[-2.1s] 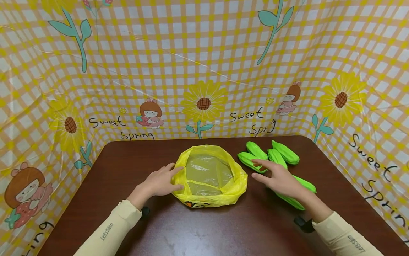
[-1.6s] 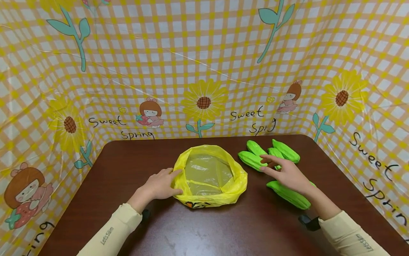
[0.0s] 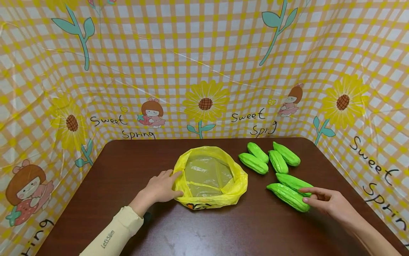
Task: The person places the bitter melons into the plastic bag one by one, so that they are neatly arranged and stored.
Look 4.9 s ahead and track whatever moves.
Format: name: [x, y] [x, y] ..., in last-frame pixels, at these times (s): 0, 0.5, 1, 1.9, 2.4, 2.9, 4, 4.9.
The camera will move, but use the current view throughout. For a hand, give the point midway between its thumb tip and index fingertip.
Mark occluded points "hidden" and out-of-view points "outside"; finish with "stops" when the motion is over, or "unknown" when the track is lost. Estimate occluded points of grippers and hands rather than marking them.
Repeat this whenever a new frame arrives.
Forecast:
green bitter melon: [289, 197] [289, 197] [287, 195] [285, 194] [285, 193] [281, 188] [244, 164] [217, 156]
right hand: [310, 192] [309, 195] [308, 193] [307, 194] [306, 192] [302, 187] [262, 163] [236, 153]

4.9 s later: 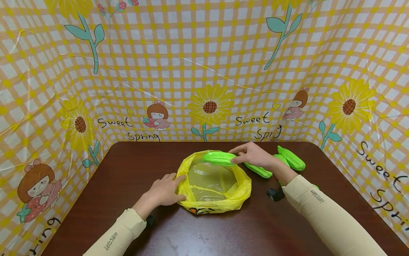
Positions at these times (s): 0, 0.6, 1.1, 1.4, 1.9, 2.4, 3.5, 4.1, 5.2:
green bitter melon: [221, 159] [212, 163] stops
right hand: [240, 156] [230, 160] [228, 161] [228, 161] [228, 162] [229, 162] [261, 161] [289, 168] [320, 178]

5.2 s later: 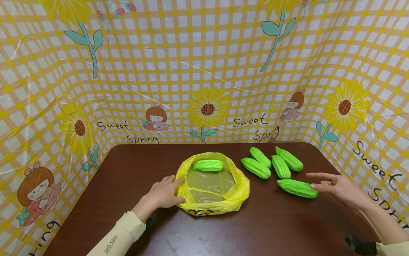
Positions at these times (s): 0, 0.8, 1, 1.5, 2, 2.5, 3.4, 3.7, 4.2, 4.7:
green bitter melon: [298, 188] [298, 188] [300, 187] [301, 188] [300, 188] [298, 187] [280, 178] [271, 175] [253, 170] [237, 166]
right hand: [317, 178] [319, 186] [319, 187] [321, 189] [320, 188] [318, 186] [301, 177] [292, 173] [274, 168] [257, 163]

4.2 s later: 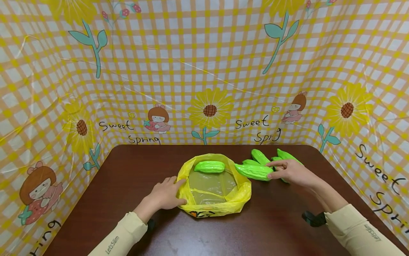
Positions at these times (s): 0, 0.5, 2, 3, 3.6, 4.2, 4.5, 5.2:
green bitter melon: [255, 172] [239, 168] [211, 175] stops
right hand: [276, 170] [259, 165] [230, 171] [230, 175] [231, 174] [240, 168] [246, 167] [261, 164]

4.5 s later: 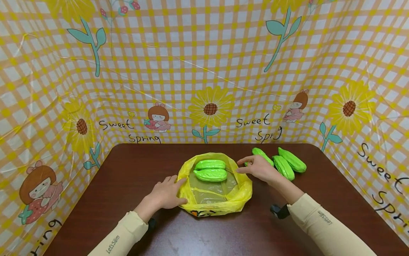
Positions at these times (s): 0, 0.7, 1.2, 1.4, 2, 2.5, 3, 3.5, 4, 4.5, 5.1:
green bitter melon: [259, 169] [259, 169] [259, 169] [259, 169] [258, 169] [258, 169] [259, 169] [259, 168] [257, 165] [251, 162] [241, 164]
right hand: [247, 166] [262, 163] [272, 164] [274, 165] [276, 168] [276, 170] [277, 171] [277, 170] [276, 167] [271, 164] [262, 164]

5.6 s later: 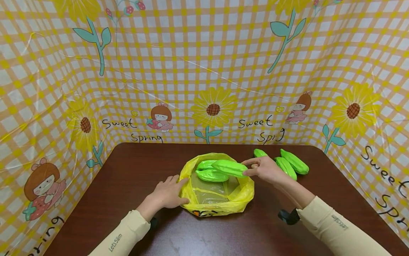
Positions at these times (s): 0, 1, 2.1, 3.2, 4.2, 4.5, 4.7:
green bitter melon: [231, 169] [214, 182] [214, 187] stops
right hand: [252, 167] [235, 179] [236, 185] [243, 174] [271, 163] [278, 163] [283, 163]

